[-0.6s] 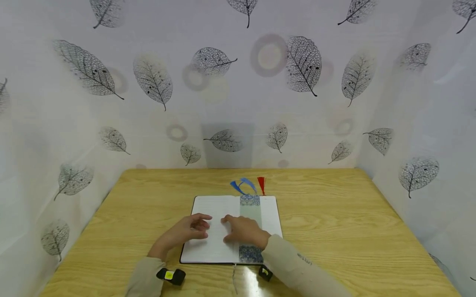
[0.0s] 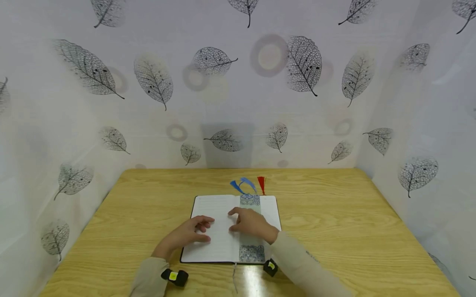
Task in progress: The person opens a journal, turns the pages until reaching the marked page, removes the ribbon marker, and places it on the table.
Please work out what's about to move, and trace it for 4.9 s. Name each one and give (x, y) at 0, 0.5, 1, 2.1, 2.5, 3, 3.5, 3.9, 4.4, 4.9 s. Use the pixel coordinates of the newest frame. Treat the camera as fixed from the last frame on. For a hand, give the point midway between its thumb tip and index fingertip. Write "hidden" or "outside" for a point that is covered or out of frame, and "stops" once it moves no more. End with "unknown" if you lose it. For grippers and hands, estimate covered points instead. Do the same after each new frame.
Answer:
pale green bookmark with blue patterned ends and tassel: (251, 237) (252, 225) (251, 225) (252, 226) (252, 225) (253, 227) (256, 222) (271, 198) (290, 209) (297, 224)
right hand: (229, 223) (252, 204) (254, 204) (255, 204) (255, 204) (256, 202) (261, 193) (280, 175) (297, 187) (296, 200)

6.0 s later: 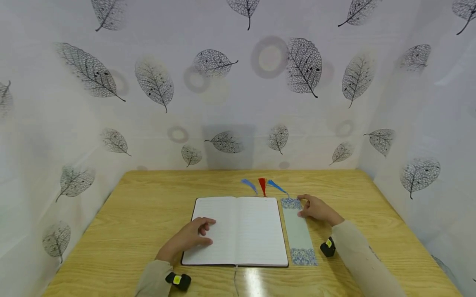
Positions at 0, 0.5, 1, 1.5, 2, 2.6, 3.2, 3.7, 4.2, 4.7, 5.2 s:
left hand: (214, 233) (214, 233) (214, 233) (213, 233) (213, 233) (214, 233) (214, 232) (213, 232) (206, 231) (198, 228) (192, 224)
right hand: (298, 205) (295, 196) (274, 200) (265, 202) (263, 202) (267, 201) (269, 198) (268, 199) (261, 204) (248, 214) (236, 222)

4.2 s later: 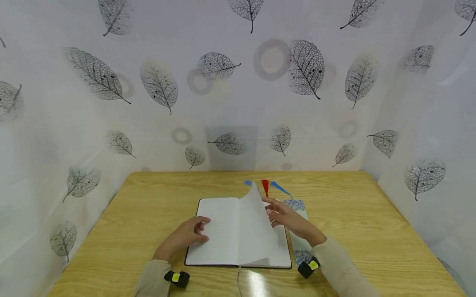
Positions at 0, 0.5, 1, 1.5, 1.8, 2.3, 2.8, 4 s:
left hand: (209, 231) (202, 229) (195, 225) (190, 218) (187, 214) (203, 220) (208, 226) (209, 230)
right hand: (264, 205) (251, 215) (239, 223) (233, 228) (231, 229) (229, 232) (229, 231) (266, 203)

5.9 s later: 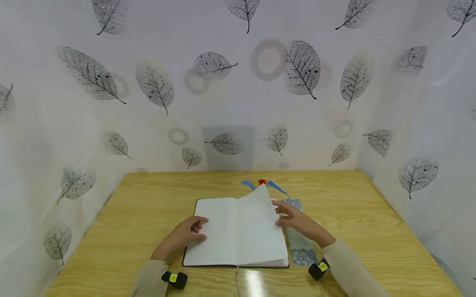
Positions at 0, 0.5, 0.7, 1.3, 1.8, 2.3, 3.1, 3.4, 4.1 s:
left hand: (207, 230) (206, 230) (205, 230) (198, 228) (190, 224) (187, 221) (197, 220) (208, 224) (221, 233)
right hand: (273, 211) (271, 212) (267, 212) (253, 215) (233, 225) (228, 229) (225, 233) stops

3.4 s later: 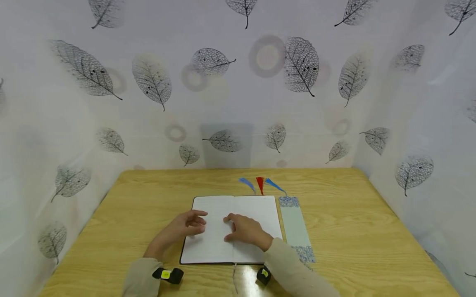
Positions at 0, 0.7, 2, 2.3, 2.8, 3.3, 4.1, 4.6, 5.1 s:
left hand: (206, 222) (219, 231) (221, 233) unknown
right hand: (224, 231) (224, 231) (263, 199) (263, 200) (264, 199) (268, 198) (255, 207) (235, 218) (227, 226)

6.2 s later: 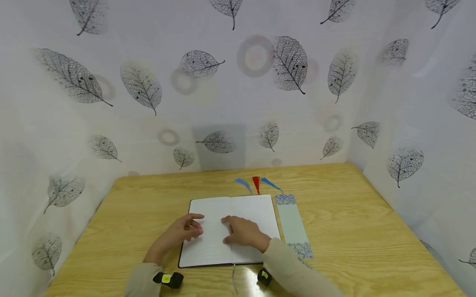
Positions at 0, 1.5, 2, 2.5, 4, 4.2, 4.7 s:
right hand: (222, 232) (260, 196) (260, 197) (259, 199) (266, 205) (264, 206) (251, 212)

